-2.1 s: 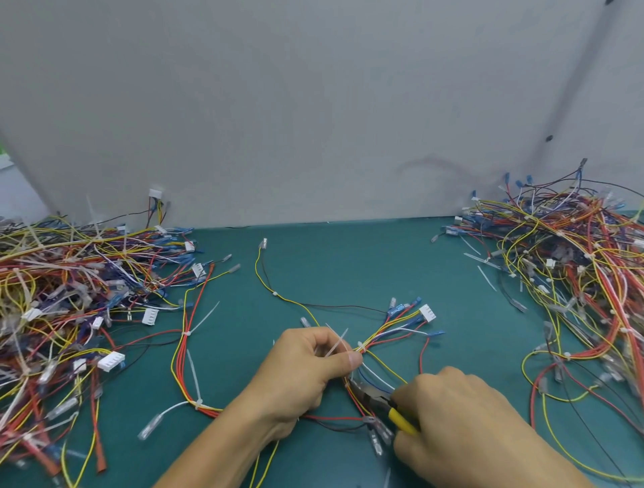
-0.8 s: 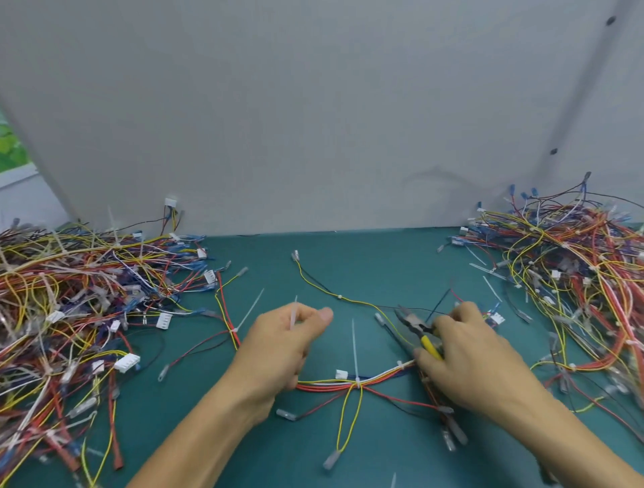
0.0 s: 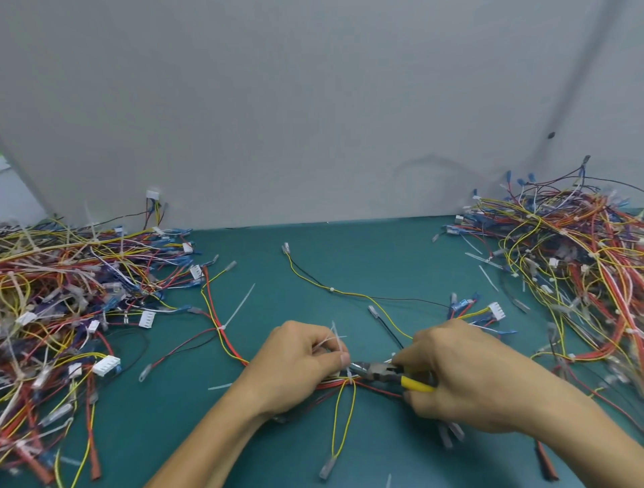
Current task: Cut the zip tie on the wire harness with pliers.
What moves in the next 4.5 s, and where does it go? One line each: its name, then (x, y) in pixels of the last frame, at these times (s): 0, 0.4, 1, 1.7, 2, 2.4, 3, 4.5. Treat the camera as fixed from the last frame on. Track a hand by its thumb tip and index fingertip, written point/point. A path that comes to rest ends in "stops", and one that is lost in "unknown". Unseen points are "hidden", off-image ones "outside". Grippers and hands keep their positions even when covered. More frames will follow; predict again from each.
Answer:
yellow-handled cutting pliers: (401, 379) (399, 383) (395, 384) (395, 388) (390, 367) (351, 374) (314, 378) (308, 381)
multicolored wire harness: (349, 380) (349, 381) (348, 384) (349, 387) (344, 382) (344, 382) (305, 386) (305, 388)
bunch of white zip tie tails: (330, 340) (329, 342) (329, 348) (337, 346) (257, 278) (229, 332) (261, 334) (263, 335)
left hand: (347, 354)/(344, 365) (348, 356)/(346, 368) (350, 365)/(346, 375) (353, 341)/(339, 365) (275, 293)/(278, 299) (250, 381)/(255, 359) (277, 347)/(272, 361) (279, 344)/(270, 358)
right hand: (412, 388)/(425, 376) (410, 393)/(424, 384) (405, 382)/(414, 370) (403, 384)/(410, 378) (381, 368)/(389, 358) (330, 384)/(344, 362) (300, 379)/(317, 369) (300, 381)/(317, 372)

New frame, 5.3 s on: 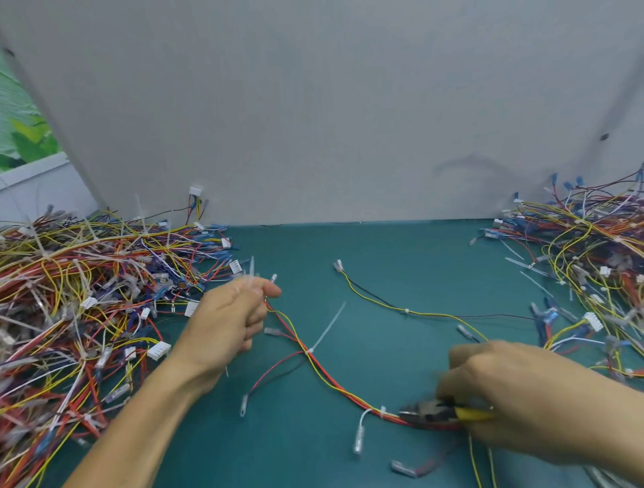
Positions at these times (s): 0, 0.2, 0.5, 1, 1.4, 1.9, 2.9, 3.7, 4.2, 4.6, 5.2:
yellow-handled cutting pliers: (455, 413) (431, 358) (364, 359) (348, 362) (340, 362) (337, 362) (484, 346) (487, 339) (480, 234) (450, 257) (481, 243)
multicolored wire harness: (458, 425) (472, 418) (472, 418) (362, 404) (349, 397) (349, 398) (463, 413) (485, 412) (414, 338) (402, 335) (412, 293)
bunch of white zip tie tails: (251, 274) (290, 294) (321, 299) (303, 304) (303, 304) (303, 305) outside hidden hidden hidden hidden
left hand: (259, 289)/(277, 296) (300, 311)/(311, 309) (338, 315)/(332, 313) (322, 322)/(319, 329) (322, 321)/(320, 327) (321, 322)/(319, 327) (413, 487)/outside (387, 375)/(350, 367) (322, 325)/(337, 317) (344, 270)/(333, 246) (344, 252)/(344, 232)
right hand: (445, 410)/(443, 394) (416, 371)/(441, 366) (357, 354)/(371, 358) (347, 358)/(363, 363) (340, 360)/(362, 366) (348, 357)/(353, 363) (470, 350)/(488, 345) (493, 354)/(500, 342) (437, 245)/(440, 229) (407, 275)/(409, 251) (428, 251)/(441, 215)

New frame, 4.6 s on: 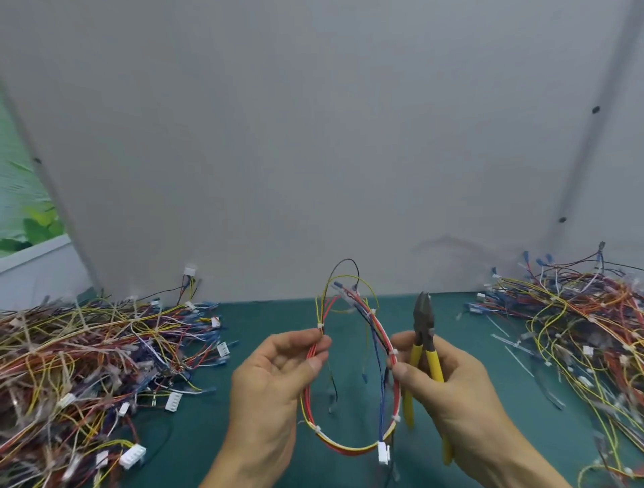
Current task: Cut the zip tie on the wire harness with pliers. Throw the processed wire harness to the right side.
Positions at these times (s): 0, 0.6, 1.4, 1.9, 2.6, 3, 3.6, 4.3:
yellow-handled cutting pliers: (426, 349) (452, 338) (441, 327) (547, 312) outside outside (390, 425) (384, 442)
multicolored wire harness: (382, 440) (389, 393) (415, 341) (520, 367) (630, 394) (595, 379) (570, 379) hidden
left hand: (326, 362)/(315, 338) (325, 344)/(325, 324) (408, 367)/(417, 307) (353, 380)/(337, 335) (357, 407)/(347, 372) (356, 408)/(345, 372) (353, 410)/(343, 381) (204, 307)/(205, 311)
right hand: (387, 367)/(387, 344) (404, 343)/(412, 311) (395, 322)/(394, 334) unknown

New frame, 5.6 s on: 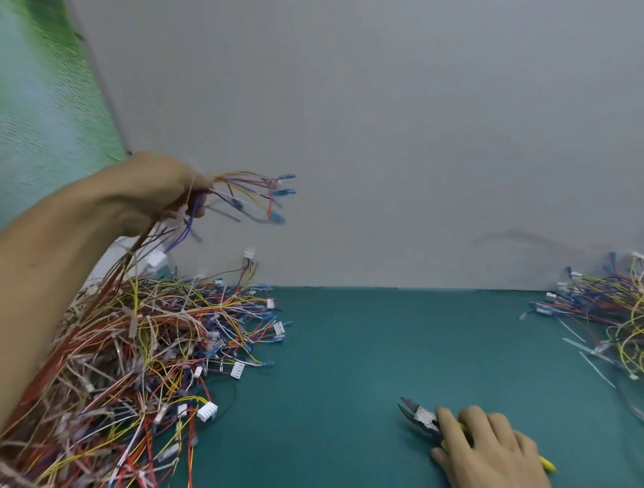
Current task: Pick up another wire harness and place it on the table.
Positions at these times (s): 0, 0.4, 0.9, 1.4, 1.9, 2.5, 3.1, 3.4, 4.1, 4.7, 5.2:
yellow-handled cutting pliers: (443, 431) (452, 424) (577, 398) (569, 362) (476, 389) (534, 390) (549, 378) (556, 374) (541, 403) (529, 403) (528, 404)
multicolored wire harness: (136, 252) (272, 223) (361, 420) (388, 423) (387, 427) outside (438, 461) (435, 450) (418, 454) (412, 475) (413, 474)
left hand: (211, 180)/(209, 193) (343, 119)/(345, 132) (468, 374)/(473, 381) (317, 387)/(314, 391) (275, 410)/(252, 429) (347, 393)/(341, 373) (335, 365)/(333, 352) (322, 356)/(321, 352) (293, 366)/(280, 365) outside outside/(298, 487)
right hand: (443, 444)/(453, 428) (439, 434)/(456, 425) (555, 343)/(550, 364) (539, 376)/(567, 368) (464, 383)/(479, 394) (502, 389)/(533, 410) (502, 369)/(528, 385) (503, 365)/(523, 367) (515, 424)/(536, 430) (503, 427)/(523, 428) (505, 427)/(524, 426)

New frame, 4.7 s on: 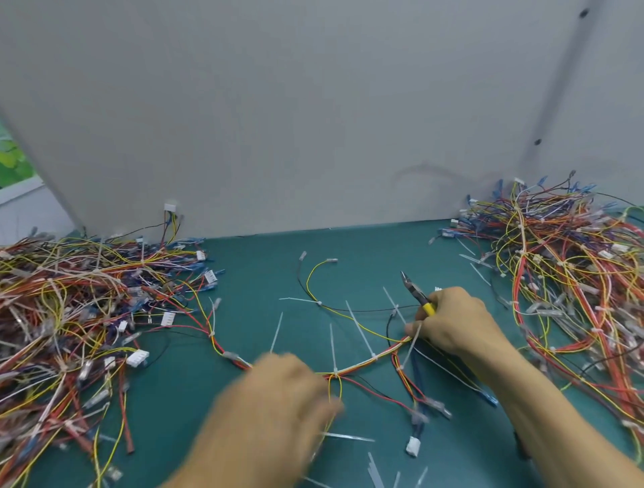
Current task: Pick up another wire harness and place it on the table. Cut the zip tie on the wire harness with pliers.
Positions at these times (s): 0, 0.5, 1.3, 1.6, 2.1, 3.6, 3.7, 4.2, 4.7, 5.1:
yellow-handled cutting pliers: (426, 305) (425, 306) (413, 295) (380, 317) (450, 264) (432, 339) (433, 340) (433, 344) (418, 312) (372, 356)
multicolored wire harness: (335, 375) (335, 375) (336, 374) (335, 374) (348, 372) (303, 373) (305, 373) (304, 372) (310, 368) (307, 377)
bunch of white zip tie tails: hidden hidden hidden hidden hidden (382, 330) (383, 330) (381, 327) (334, 284) (272, 265)
left hand: (334, 382)/(325, 397) (251, 427)/(230, 401) (323, 329)/(319, 318) (282, 296)/(291, 275) (420, 340)/(397, 325) (383, 326)/(388, 334) (383, 326)/(387, 335) (383, 326)/(387, 337) (342, 292)/(344, 283) (275, 289)/(283, 277)
right hand: (406, 326)/(421, 324) (407, 326)/(422, 323) (394, 294)/(417, 297) (358, 327)/(374, 326) (425, 295)/(434, 277) (448, 341)/(450, 342) (451, 340)/(453, 342) (441, 352)/(444, 343) (409, 324)/(435, 321) (372, 354)/(367, 346)

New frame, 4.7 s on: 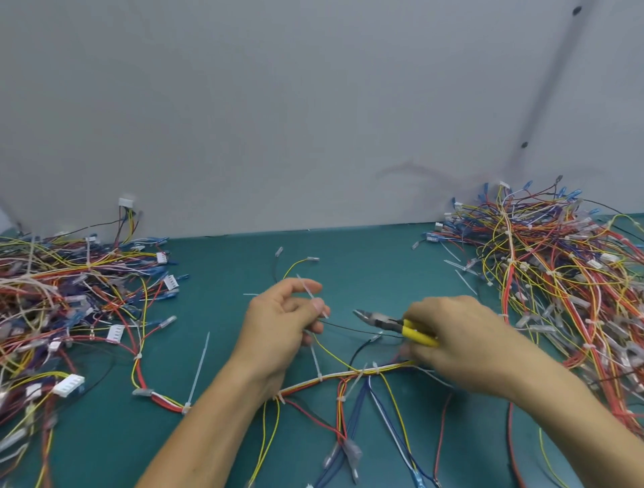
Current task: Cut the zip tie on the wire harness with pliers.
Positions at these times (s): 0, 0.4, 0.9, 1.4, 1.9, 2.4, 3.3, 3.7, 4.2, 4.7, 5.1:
yellow-handled cutting pliers: (404, 328) (351, 378) (380, 318) (332, 326) (314, 339) (310, 343) (307, 346) (308, 347) (308, 349) (387, 301) (417, 364)
multicolored wire harness: (280, 395) (277, 405) (283, 407) (283, 409) (282, 410) (284, 412) (284, 416) stops
bunch of white zip tie tails: (310, 295) (239, 273) (255, 287) (267, 299) (268, 296) (273, 298) (279, 303) (279, 301) (279, 297) (272, 262) (347, 364)
left hand: (319, 304)/(321, 294) (243, 300)/(251, 287) (220, 297)/(231, 279) (285, 305)/(292, 306) (276, 315)/(273, 330) (274, 310)/(277, 325) (278, 314)/(279, 330) (278, 312)/(279, 329) (272, 304)/(285, 313) (275, 288)/(288, 281) (353, 365)/(363, 346)
right hand: (393, 341)/(422, 339) (352, 376)/(346, 366) (362, 329)/(376, 326) (336, 339)/(348, 324) (312, 345)/(338, 336) (311, 347)/(334, 340) (313, 356)/(340, 351) (313, 352)/(341, 347) (310, 355)/(332, 348) (385, 314)/(386, 295) (409, 375)/(415, 352)

